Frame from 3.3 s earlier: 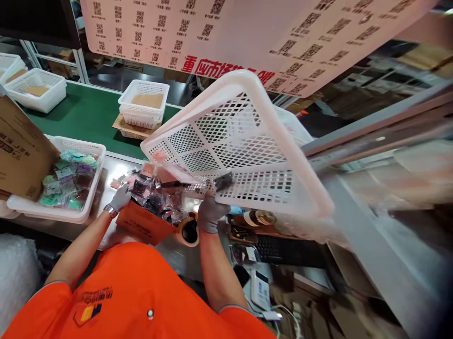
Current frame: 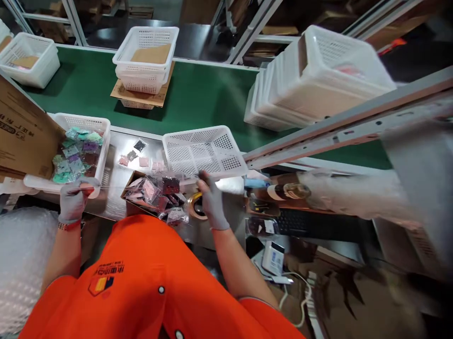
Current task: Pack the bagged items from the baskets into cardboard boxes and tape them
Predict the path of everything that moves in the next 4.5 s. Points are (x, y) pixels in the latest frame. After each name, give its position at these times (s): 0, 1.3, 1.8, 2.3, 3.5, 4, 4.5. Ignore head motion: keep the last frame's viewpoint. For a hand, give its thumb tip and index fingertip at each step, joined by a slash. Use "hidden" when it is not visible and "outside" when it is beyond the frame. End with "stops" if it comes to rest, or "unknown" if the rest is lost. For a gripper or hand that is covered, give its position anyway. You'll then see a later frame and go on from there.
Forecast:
flat red packet: (82, 189) (128, 168) (137, 168) (147, 172) (154, 180) (163, 192) (155, 194)
clear bag of dark items: (175, 216) (175, 216) (175, 216) (175, 216) (144, 207) (142, 210) (142, 213)
left hand: (95, 187)/(93, 188) (108, 174)/(111, 174) (116, 172)/(119, 172) (132, 173)/(135, 178) (140, 175)/(143, 180) (144, 188)/(143, 191) (139, 193)/(140, 192)
right hand: (198, 178)/(199, 169) (197, 160)/(196, 161) (186, 169)/(196, 172) unknown

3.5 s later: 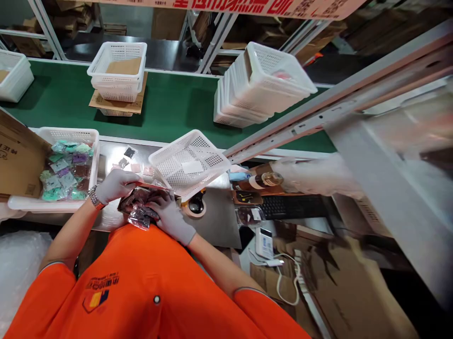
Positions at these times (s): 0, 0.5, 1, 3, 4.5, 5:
flat red packet: (150, 186) (159, 197) (152, 200) hidden hidden hidden
clear bag of dark items: (142, 215) (140, 218) (140, 222) (153, 215) (149, 208) (149, 208)
bunch of small pink and black packets: (130, 162) (130, 162) (130, 162) (130, 162) (126, 168) (133, 177)
left hand: (136, 183)/(139, 188) (140, 195)/(140, 198) (136, 201)/(137, 200) (147, 215)/(147, 219) (109, 213)/(112, 207) (110, 212)/(112, 203)
right hand: (154, 213)/(144, 206) (155, 219)/(141, 215) (157, 221)/(142, 218) (163, 215)/(155, 215) (126, 165)/(125, 165) unknown

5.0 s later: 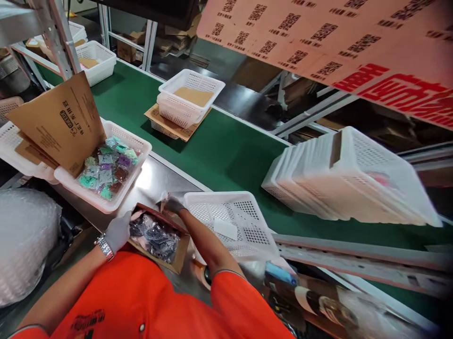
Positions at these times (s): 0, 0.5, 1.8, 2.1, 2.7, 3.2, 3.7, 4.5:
small cardboard box: (157, 237) (163, 236) (167, 238) (166, 234) (161, 232) (164, 235) (173, 243) (168, 252)
yellow tape dispenser: (201, 273) (201, 273) (201, 273) (201, 273) (201, 273) (201, 273) (213, 266) hidden
bunch of small pink and black packets: (164, 203) (171, 227) (164, 235) (164, 235) hidden hidden hidden hidden
left hand: (125, 224)/(129, 214) (143, 215)/(147, 209) (148, 250)/(155, 231) (155, 243)/(151, 229) (163, 233)/(155, 195) (155, 248)/(169, 225) (152, 243)/(171, 235) (153, 248)/(171, 244)

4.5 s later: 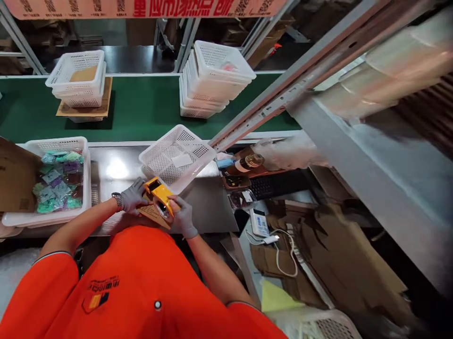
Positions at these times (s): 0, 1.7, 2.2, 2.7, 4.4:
small cardboard box: (153, 210) hidden hidden hidden (134, 191)
yellow tape dispenser: hidden (154, 213) (173, 220) (192, 226) (175, 215)

